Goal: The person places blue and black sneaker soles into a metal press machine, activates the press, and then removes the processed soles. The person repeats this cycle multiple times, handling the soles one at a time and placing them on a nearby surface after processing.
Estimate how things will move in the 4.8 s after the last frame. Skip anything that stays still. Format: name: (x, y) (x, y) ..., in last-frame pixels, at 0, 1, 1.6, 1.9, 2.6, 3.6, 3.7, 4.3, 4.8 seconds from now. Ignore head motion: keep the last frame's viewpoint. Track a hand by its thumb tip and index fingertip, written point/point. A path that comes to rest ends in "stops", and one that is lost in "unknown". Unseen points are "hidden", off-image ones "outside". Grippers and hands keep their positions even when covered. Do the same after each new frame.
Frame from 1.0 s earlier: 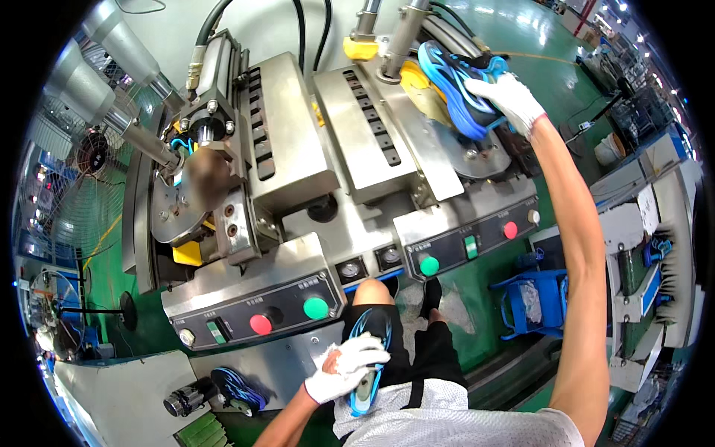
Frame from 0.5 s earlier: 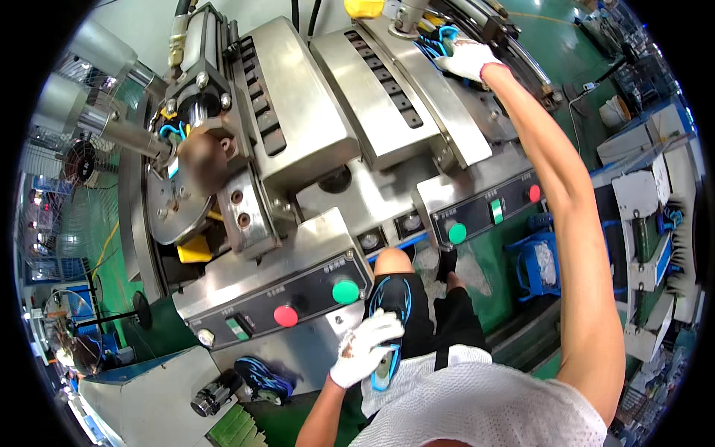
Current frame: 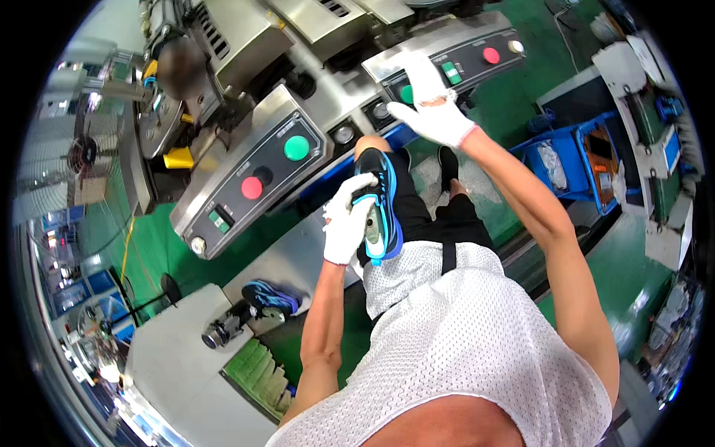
blue and black sneaker: (378, 206) (659, 118) hidden hidden hidden hidden hidden hidden hidden
blue and black sneaker: hidden hidden (287, 398) (281, 385) (302, 384) (376, 172) (378, 154) (413, 141) (189, 118)
blue and black sneaker: (151, 85) hidden hidden hidden hidden (171, 103) (191, 97) (162, 160) (275, 298)
left hand: (370, 202)/(373, 181) (489, 209)/(492, 185) (313, 325)/(314, 326) (280, 387)/(282, 390) (296, 376)/(298, 387) (188, 115)/(165, 105) (195, 96)/(167, 95) (139, 149)/(117, 152) (300, 297)/(280, 298)
right hand: (397, 112)/(414, 64) (646, 119)/(648, 128) (482, 135)/(494, 114) (485, 121)/(479, 91) (498, 119)/(487, 96) (405, 137)/(378, 151) (430, 137)/(395, 143) (469, 173)/(460, 163) (203, 101)/(205, 93)

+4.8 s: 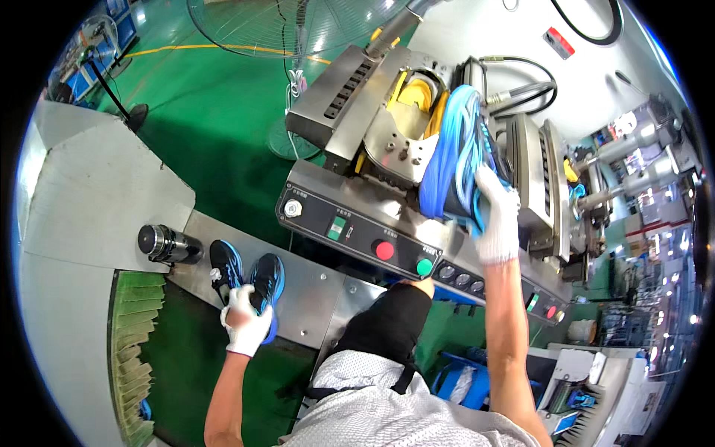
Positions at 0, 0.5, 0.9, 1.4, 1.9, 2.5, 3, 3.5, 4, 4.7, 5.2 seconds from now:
blue and black sneaker: (460, 159) (426, 115) (434, 104) stops
blue and black sneaker: (266, 293) (264, 280) (275, 278) (423, 354) (504, 401) (550, 428) outside hidden hidden hidden hidden
blue and black sneaker: (145, 409) (145, 409) (145, 409) (145, 409) (145, 409) (145, 409) (145, 409) (145, 409) (145, 409) (159, 401) (217, 373)
left hand: (268, 307)/(255, 289) (273, 317)/(269, 301) (284, 309)/(269, 285) (307, 283)/(303, 283) (527, 381)/(540, 366) (431, 368)/(450, 355) (431, 359)/(443, 345) (431, 358)/(434, 345) (229, 351)/(223, 348) (144, 411)/(144, 416) (219, 375)/(209, 371)
right hand: (482, 175)/(478, 165) (415, 107)/(426, 105) (402, 130)/(436, 115) (384, 311)/(418, 267) (482, 399)/(505, 389) (561, 422)/(557, 429) outside (527, 433)/(529, 438) (437, 329)/(446, 305) (240, 279)/(230, 253) (263, 312)/(258, 269)

